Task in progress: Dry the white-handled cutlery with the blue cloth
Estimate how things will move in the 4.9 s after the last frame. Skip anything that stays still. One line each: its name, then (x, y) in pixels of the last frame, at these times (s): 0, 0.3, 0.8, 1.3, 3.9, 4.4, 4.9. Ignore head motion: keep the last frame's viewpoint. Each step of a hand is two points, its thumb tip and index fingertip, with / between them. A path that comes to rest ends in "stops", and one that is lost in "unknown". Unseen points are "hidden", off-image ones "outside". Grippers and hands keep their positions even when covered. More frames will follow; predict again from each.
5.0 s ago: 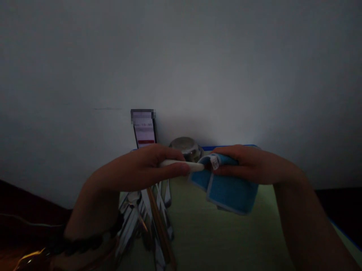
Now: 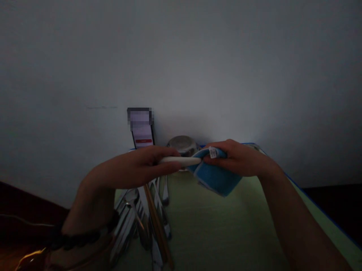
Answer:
white-handled fork: (191, 161) (194, 160) (197, 162) (193, 161) hidden (182, 163) (181, 162)
blue cloth: (215, 173) (224, 171) (229, 180) (223, 174) (222, 188) (206, 182) (217, 181)
left hand: (181, 166)/(182, 166) (179, 165)/(178, 173) (191, 158)/(175, 179) (181, 166)/(180, 174) unknown
right hand: (204, 162)/(202, 164) (213, 158)/(209, 160) (213, 162)/(212, 163) (206, 159)/(209, 160) (202, 167)/(197, 175) (208, 204)/(187, 153) (215, 174)/(198, 141)

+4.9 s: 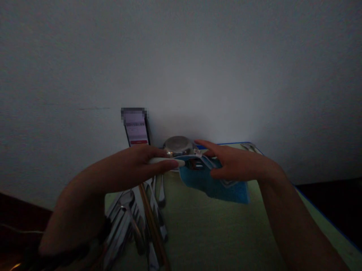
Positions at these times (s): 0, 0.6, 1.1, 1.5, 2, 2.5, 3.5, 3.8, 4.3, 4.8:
white-handled fork: (178, 163) (174, 165) (184, 164) (184, 162) (189, 163) (182, 154) (187, 159) (184, 163) (183, 164) (186, 165)
blue cloth: (214, 181) (210, 184) (209, 197) (216, 197) (217, 185) (205, 159) (213, 172) (211, 176) stops
left hand: (175, 166)/(174, 169) (180, 168)/(173, 175) (181, 151)/(167, 171) (175, 151)/(159, 172) (181, 153)/(175, 176) (172, 163)/(163, 179) (180, 165)/(177, 173) (183, 174)/(181, 172) (182, 175)/(178, 173) unknown
right hand: (212, 174)/(194, 141) (200, 164)/(189, 143) (196, 179)/(197, 178) (202, 173)/(208, 178) (204, 164)/(202, 166) (202, 143)/(202, 148) (203, 156)/(199, 154) (202, 157)/(199, 158) (203, 160)/(198, 160) (204, 160)/(200, 159)

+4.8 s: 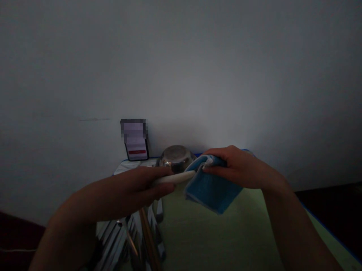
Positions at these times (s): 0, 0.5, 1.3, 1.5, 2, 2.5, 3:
white-handled fork: (187, 175) (191, 176) (187, 165) (185, 165) (190, 164) (187, 171) (179, 156)
blue cloth: (213, 186) (218, 189) (212, 189) (210, 190) (221, 180) (213, 179) (208, 162)
right hand: (205, 170)/(202, 169) (206, 178)/(201, 176) (199, 168)/(202, 170) (199, 168)/(203, 172) (210, 163)/(208, 162) (201, 166)/(204, 166) (206, 143)/(212, 152)

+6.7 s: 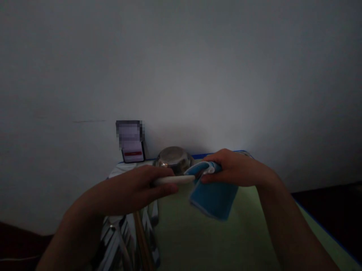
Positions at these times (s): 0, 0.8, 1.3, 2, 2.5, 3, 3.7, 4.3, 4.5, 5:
white-handled fork: (185, 179) (183, 178) (177, 164) (184, 155) (194, 164) (181, 165) (182, 156) (153, 133) (159, 132) (155, 135)
blue cloth: (214, 193) (210, 191) (202, 175) (204, 133) (197, 139) (203, 135) (200, 132) (187, 159) (186, 168) (179, 173)
left hand: (177, 187)/(177, 188) (178, 186)/(172, 191) (175, 171)/(168, 188) (182, 167)/(176, 182) (198, 179)/(190, 192) (176, 170)/(161, 195) (179, 171)/(172, 188) (171, 164)/(164, 158) (175, 167)/(169, 151) (161, 161)/(155, 163)
right hand: (203, 181)/(197, 177) (202, 186)/(197, 179) (195, 159)/(197, 162) (228, 122)/(211, 120) (198, 136)/(193, 135) (209, 130)/(200, 132) (203, 136)/(201, 133) (196, 147)/(191, 143) (193, 147)/(186, 154) (200, 159)/(200, 160)

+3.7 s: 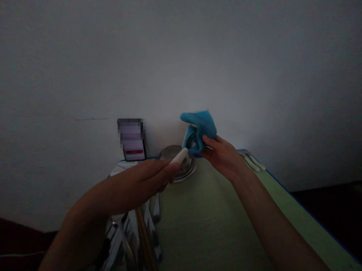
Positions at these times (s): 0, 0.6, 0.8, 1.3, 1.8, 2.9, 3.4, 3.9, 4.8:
white-handled fork: (182, 155) (153, 132) (160, 131) (155, 134) (174, 166) hidden hidden (171, 173) (173, 162)
blue cloth: (200, 131) (187, 158) (186, 167) (178, 171) (216, 151) (204, 191) (211, 178) (206, 181) (206, 168)
left hand: (178, 170)/(172, 186) (171, 163)/(164, 157) (175, 166)/(170, 150) (162, 160)/(155, 162) (170, 179)/(163, 189) unknown
right hand: (203, 135)/(201, 132) (196, 146)/(191, 142) (192, 146)/(186, 153) (199, 158)/(199, 159) (215, 135)/(215, 134) (191, 173)/(190, 178) (205, 166)/(204, 173) (196, 168)/(197, 173) (202, 155)/(201, 163)

